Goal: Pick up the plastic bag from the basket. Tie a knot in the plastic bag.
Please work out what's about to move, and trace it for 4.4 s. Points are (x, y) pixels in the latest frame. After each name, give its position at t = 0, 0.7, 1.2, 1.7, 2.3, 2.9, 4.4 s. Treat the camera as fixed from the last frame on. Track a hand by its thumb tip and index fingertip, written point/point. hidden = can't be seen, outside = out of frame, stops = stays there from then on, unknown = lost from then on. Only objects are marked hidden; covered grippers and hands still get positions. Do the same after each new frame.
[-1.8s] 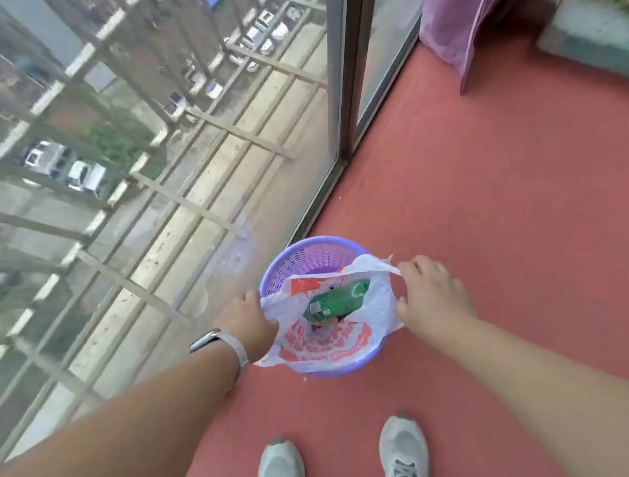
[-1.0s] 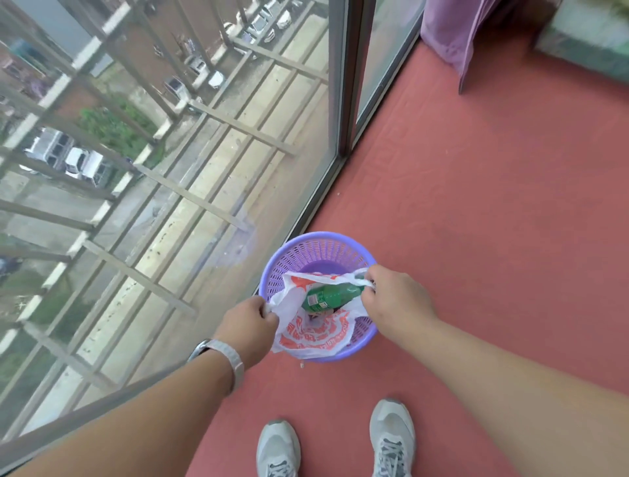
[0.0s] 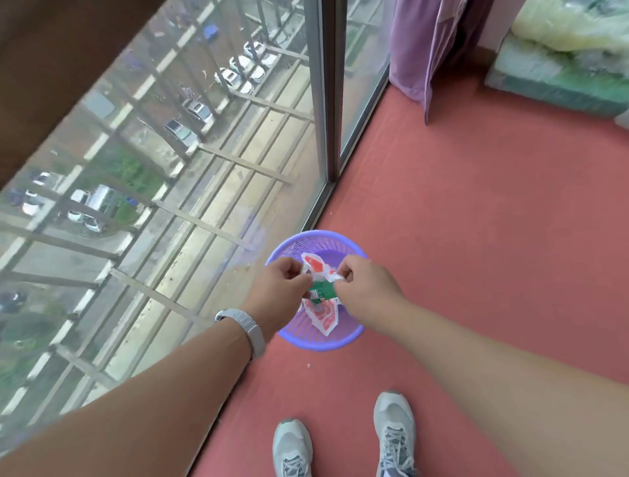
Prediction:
white plastic bag with red print: (320, 294) (342, 313) (362, 316) (368, 300) (377, 299) (378, 282) hidden
left hand: (306, 277)/(308, 280) (341, 306)/(338, 312) (361, 299)/(343, 313) (372, 311)/(372, 316) (368, 293)/(361, 302) (351, 274)/(368, 278) unknown
right hand: (340, 279)/(338, 281) (349, 307)/(346, 305) (395, 327)/(392, 322) (389, 337)/(397, 300) (388, 339)/(392, 298) (376, 334)/(393, 294) unknown

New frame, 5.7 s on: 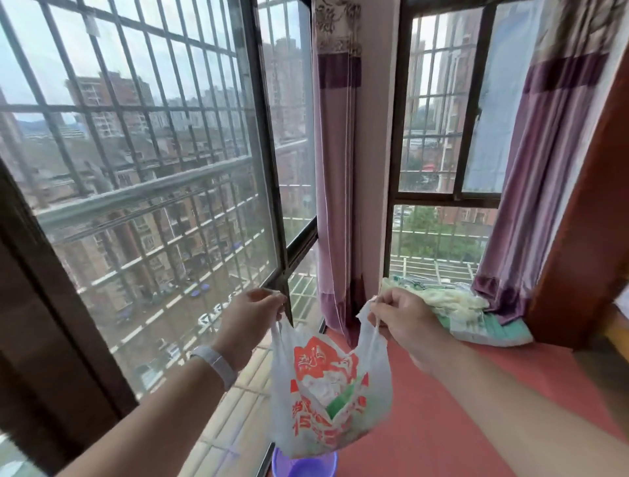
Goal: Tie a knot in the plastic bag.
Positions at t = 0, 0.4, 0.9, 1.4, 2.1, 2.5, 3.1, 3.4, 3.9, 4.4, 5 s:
white plastic bag with red print: (330, 391) (403, 471) outside outside outside outside outside (369, 476) outside outside (330, 458)
left hand: (284, 297)/(288, 305) (344, 324)/(350, 335) (367, 336)/(380, 328) (375, 354)/(370, 335) (336, 335)/(341, 326) (333, 341)/(331, 354) (334, 347)/(329, 368) (361, 372)/(345, 365) (334, 346)/(363, 337) (334, 351)/(330, 372) (317, 341)/(339, 353)
right hand: (370, 310)/(369, 313) (420, 337)/(418, 344) (385, 336)/(383, 342) (344, 332)/(342, 332) (343, 335)/(337, 345) (345, 314)/(336, 322) (353, 321)/(359, 337) (357, 312)/(357, 323) (359, 322)/(359, 334) (337, 319)/(334, 332) (359, 369)/(358, 379)

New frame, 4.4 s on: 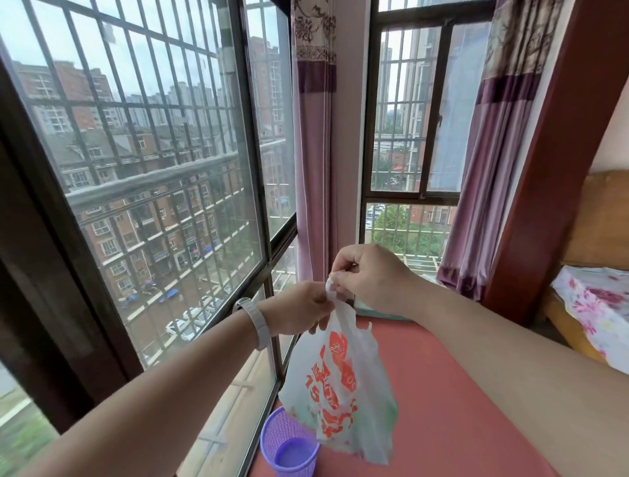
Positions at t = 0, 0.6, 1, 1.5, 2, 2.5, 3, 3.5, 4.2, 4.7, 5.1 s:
white plastic bag with red print: (340, 386) (333, 376) (342, 380) (340, 380) (344, 389) (329, 376) (318, 373) (323, 379) (348, 399) (325, 453) (290, 454)
left hand: (332, 302)/(330, 316) (318, 296)/(336, 303) (326, 292)/(335, 307) (341, 288)/(342, 296) (333, 282)/(334, 291) (314, 279)/(305, 294) (273, 315)/(257, 331) (239, 361)/(228, 380) (299, 303)/(296, 316) (333, 309)/(338, 308) (333, 313)/(332, 312)
right hand: (336, 273)/(335, 281) (352, 312)/(352, 318) (347, 302)/(346, 289) (346, 281)/(350, 288) (350, 277)/(349, 271) (352, 261)/(352, 252) (399, 276)/(400, 259) (432, 315)/(428, 294) (362, 286)/(351, 274) (340, 309)/(322, 294) (338, 323)/(329, 313)

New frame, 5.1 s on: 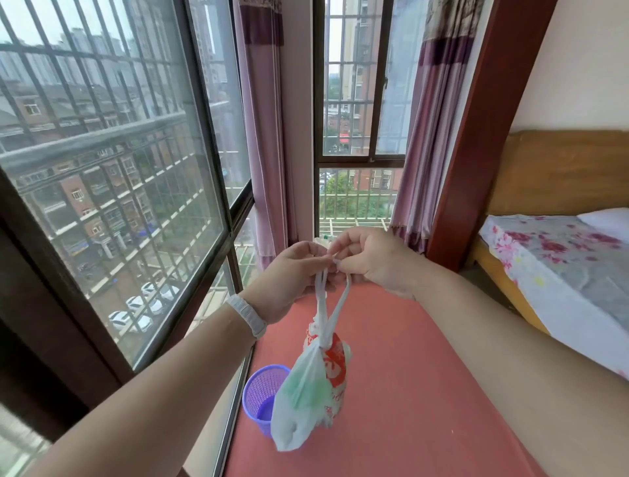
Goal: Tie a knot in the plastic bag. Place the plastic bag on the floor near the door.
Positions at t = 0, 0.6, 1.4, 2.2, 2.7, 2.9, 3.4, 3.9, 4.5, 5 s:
white plastic bag with red print: (312, 386) (335, 402) (607, 418) outside outside outside outside outside hidden hidden
left hand: (334, 258)/(332, 259) (367, 291)/(373, 274) (578, 283)/(558, 293) outside outside outside outside outside unknown
right hand: (339, 267)/(331, 258) (360, 300)/(356, 295) (617, 298)/outside outside outside outside outside outside unknown

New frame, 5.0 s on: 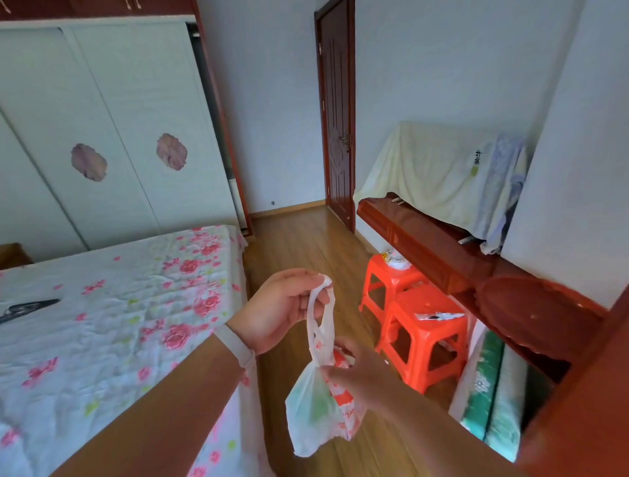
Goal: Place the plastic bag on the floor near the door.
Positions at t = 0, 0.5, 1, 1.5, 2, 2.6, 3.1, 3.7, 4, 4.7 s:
white plastic bag with red print: (322, 401) (310, 290) (297, 220) (310, 201) (308, 181) (281, 159) (287, 155) (307, 145) (314, 151) (323, 153)
left hand: (324, 280)/(330, 300) (327, 207)/(332, 218) (314, 165)/(320, 172) (314, 158)/(319, 162) (309, 143)/(313, 147) (289, 128)/(292, 133) (291, 128)/(295, 133) (316, 125)/(318, 128) (324, 131)/(326, 134) (333, 140)/(334, 142)
right hand: (318, 367)/(325, 344) (315, 277)/(321, 272) (305, 214)/(308, 210) (310, 197)/(310, 197) (303, 178)/(304, 178) (284, 159)/(286, 157) (288, 153)/(290, 151) (310, 148)/(312, 146) (318, 152)/(320, 151) (328, 157)/(333, 158)

